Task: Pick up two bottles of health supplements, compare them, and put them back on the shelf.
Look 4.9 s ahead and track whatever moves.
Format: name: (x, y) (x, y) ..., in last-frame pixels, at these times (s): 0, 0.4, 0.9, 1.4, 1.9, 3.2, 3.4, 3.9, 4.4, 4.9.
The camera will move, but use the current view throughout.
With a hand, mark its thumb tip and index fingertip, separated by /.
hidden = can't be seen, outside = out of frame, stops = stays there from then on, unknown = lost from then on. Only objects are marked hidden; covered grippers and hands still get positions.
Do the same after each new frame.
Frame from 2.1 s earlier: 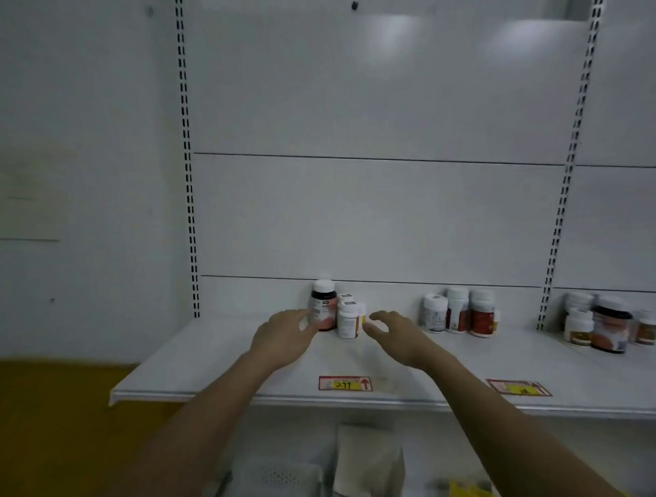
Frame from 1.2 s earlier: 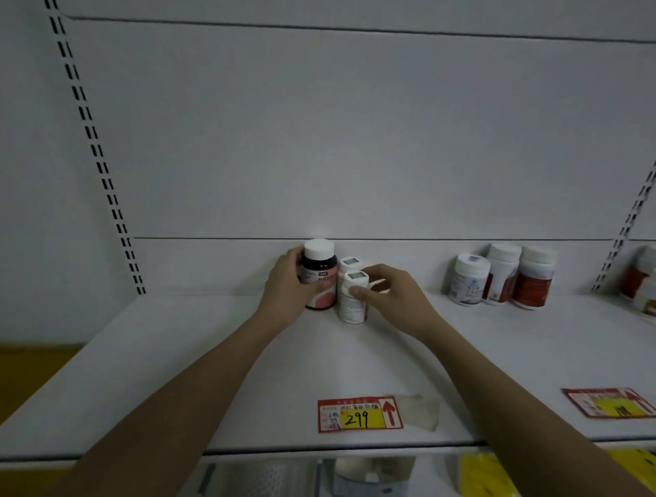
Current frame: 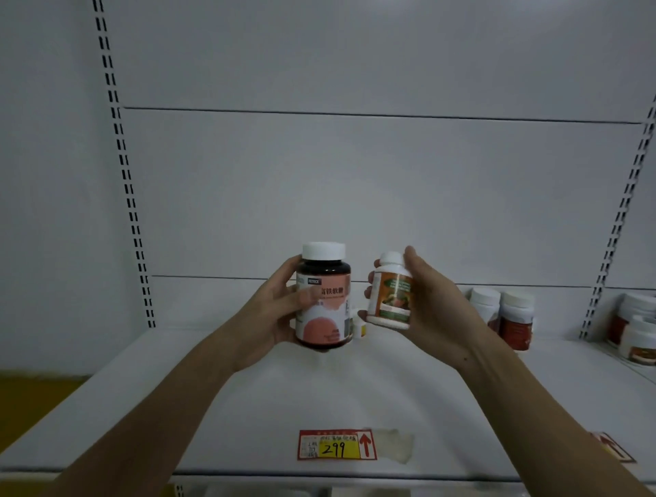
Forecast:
dark bottle with pink label: (324, 295) (342, 314) (325, 336) (320, 367) stops
white bottle with orange-green label: (391, 292) (407, 317) (402, 331) (385, 352) (428, 312) outside outside outside outside outside
left hand: (329, 295)/(326, 263) (340, 313)/(353, 278) (329, 345)/(327, 300) (317, 380)/(322, 332) (382, 263)/(381, 265) outside outside outside outside outside
right hand: (402, 251)/(371, 265) (426, 263)/(380, 289) (396, 298)/(381, 296) (381, 331)/(375, 318) (433, 286)/(422, 277) outside outside outside outside outside

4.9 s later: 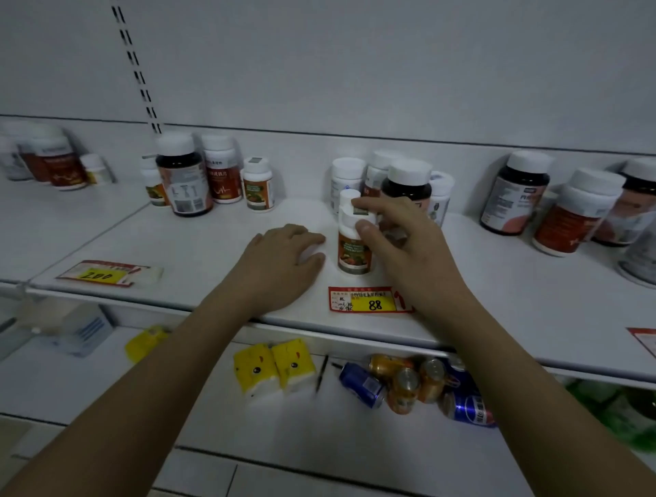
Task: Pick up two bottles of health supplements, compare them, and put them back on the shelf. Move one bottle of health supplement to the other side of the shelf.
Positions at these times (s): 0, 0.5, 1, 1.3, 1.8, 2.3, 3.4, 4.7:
left hand: (320, 251)/(323, 232) (321, 250)/(321, 228) (289, 224)/(284, 210) (15, 152)/(16, 172) outside outside outside outside
right hand: (364, 221)/(354, 198) (362, 220)/(352, 198) (341, 125)/(332, 139) (45, 116)/(89, 147) outside outside outside outside

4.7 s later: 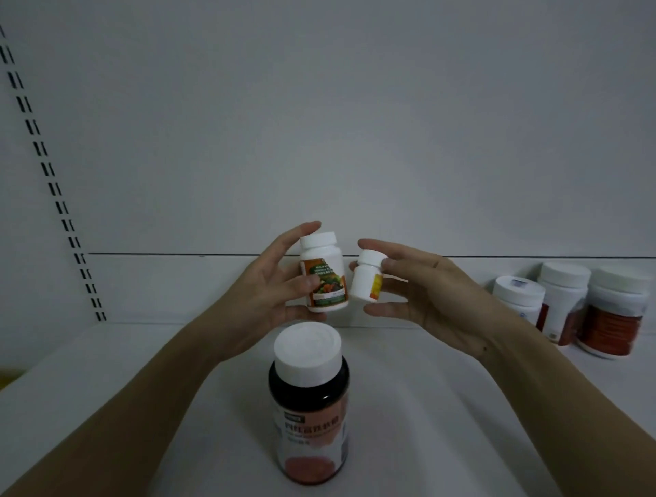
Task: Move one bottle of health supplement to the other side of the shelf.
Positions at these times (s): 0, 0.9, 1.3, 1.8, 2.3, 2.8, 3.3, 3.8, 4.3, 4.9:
white bottle with orange-green label: (324, 272) (324, 254) (329, 234) (605, 197) hidden outside outside outside outside outside
tiny white bottle with yellow label: (368, 276) (381, 258) (401, 252) outside hidden hidden outside outside outside outside
left hand: (319, 284)/(321, 226) (315, 273)/(317, 205) (338, 241)/(326, 191) (654, 211)/(619, 118) unknown
right hand: (380, 264)/(358, 245) (396, 246)/(372, 227) (401, 235)/(394, 218) outside unknown

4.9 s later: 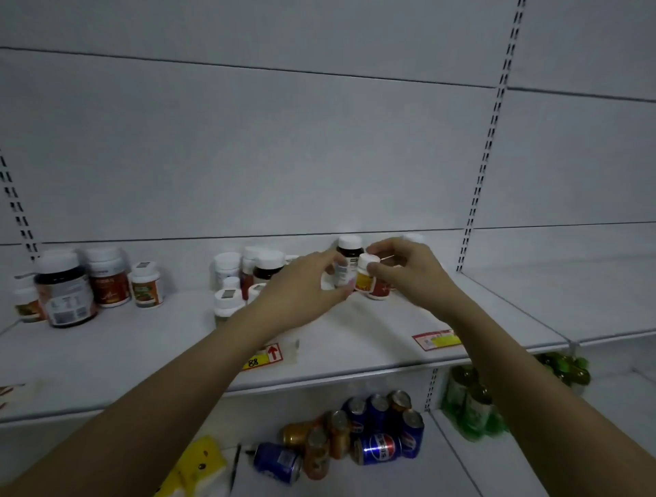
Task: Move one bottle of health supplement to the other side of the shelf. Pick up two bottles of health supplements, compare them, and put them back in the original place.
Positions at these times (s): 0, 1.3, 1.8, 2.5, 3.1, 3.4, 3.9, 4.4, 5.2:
tiny white bottle with yellow label: (366, 274) (419, 313) stops
left hand: (355, 284)/(350, 260) (385, 302)/(367, 292) (95, 327)/(68, 350) outside outside outside outside outside outside
right hand: (370, 264)/(368, 250) (422, 260)/(417, 258) (159, 312)/(194, 319) outside outside outside outside outside outside

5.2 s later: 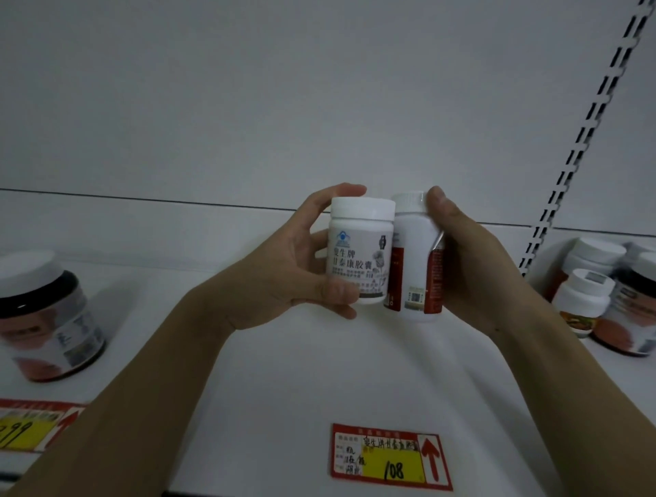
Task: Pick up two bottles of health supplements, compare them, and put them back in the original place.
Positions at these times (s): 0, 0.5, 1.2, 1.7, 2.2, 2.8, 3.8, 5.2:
white jar with blue logo: (360, 250) (360, 271) (362, 353) stops
white bottle with red label: (415, 256) (428, 255) (462, 333) (507, 279) outside outside outside outside
left hand: (348, 301)/(364, 196) (360, 295)/(368, 227) (373, 388)/(367, 291) (567, 354)/(509, 240) outside/(640, 269) outside (653, 413)/(607, 372) (632, 302)/(617, 260)
right hand: (432, 198)/(382, 209) (437, 189)/(425, 191) (472, 274)/(436, 278) (529, 179)/(464, 210) outside outside outside outside

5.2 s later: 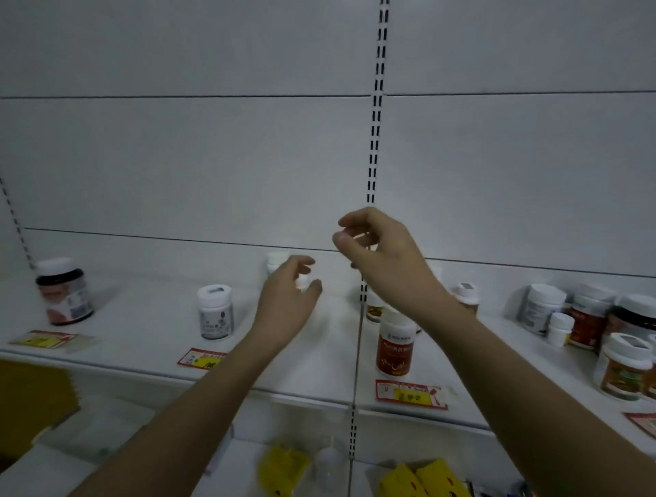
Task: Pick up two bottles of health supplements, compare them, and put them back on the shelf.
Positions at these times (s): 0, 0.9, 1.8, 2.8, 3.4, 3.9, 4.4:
white bottle with red label: (277, 263) (277, 277) (256, 237) (250, 240) (258, 235) (298, 208) (434, 248)
tiny white bottle with yellow label: (301, 288) (301, 288) (287, 253) (281, 257) (292, 244) (335, 202) (491, 283)
left hand: (317, 279)/(316, 260) (280, 273)/(282, 265) (241, 223)/(260, 218) (242, 231)/(251, 209) (246, 225)/(265, 220) (283, 197)/(299, 171) (435, 242)/(430, 204)
right hand: (337, 229)/(338, 220) (304, 266)/(310, 267) (285, 248)/(285, 247) (282, 249)/(277, 238) (293, 237)/(291, 223) (338, 192)/(330, 187) (495, 263)/(474, 268)

